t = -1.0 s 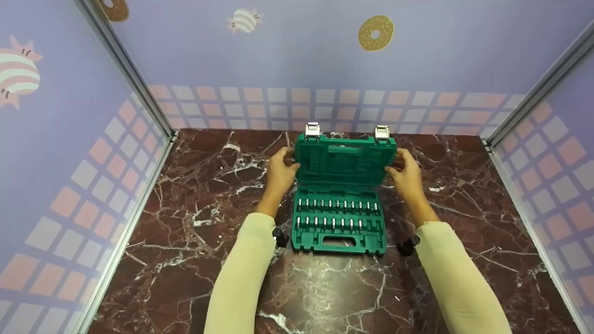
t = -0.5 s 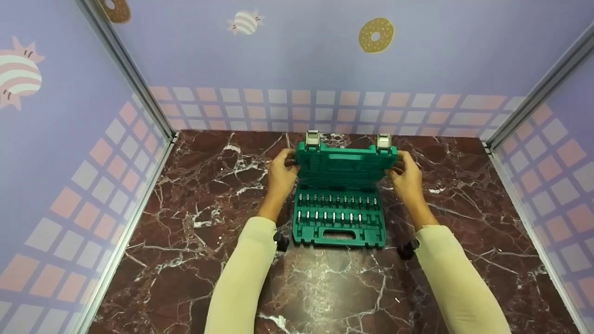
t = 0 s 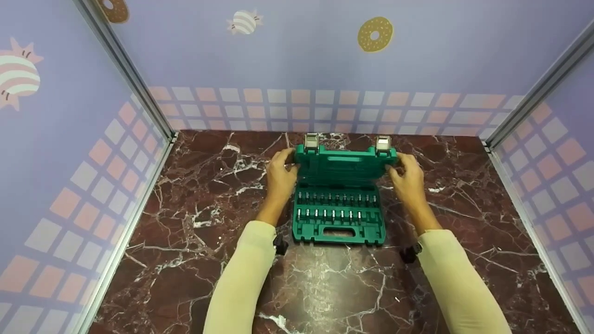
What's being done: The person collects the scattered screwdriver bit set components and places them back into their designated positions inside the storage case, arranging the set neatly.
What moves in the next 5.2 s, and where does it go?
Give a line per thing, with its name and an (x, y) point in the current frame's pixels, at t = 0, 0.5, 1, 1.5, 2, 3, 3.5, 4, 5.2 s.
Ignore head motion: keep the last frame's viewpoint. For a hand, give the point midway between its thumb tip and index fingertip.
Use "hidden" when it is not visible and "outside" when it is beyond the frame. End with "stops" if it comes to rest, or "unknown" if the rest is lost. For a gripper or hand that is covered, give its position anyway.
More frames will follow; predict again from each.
left hand: (295, 153) (296, 156) (296, 158) (294, 164) (293, 174) (299, 192) (298, 201) (302, 211) (306, 209)
right hand: (386, 157) (386, 161) (388, 165) (390, 168) (391, 178) (385, 195) (382, 207) (379, 214) (368, 213)

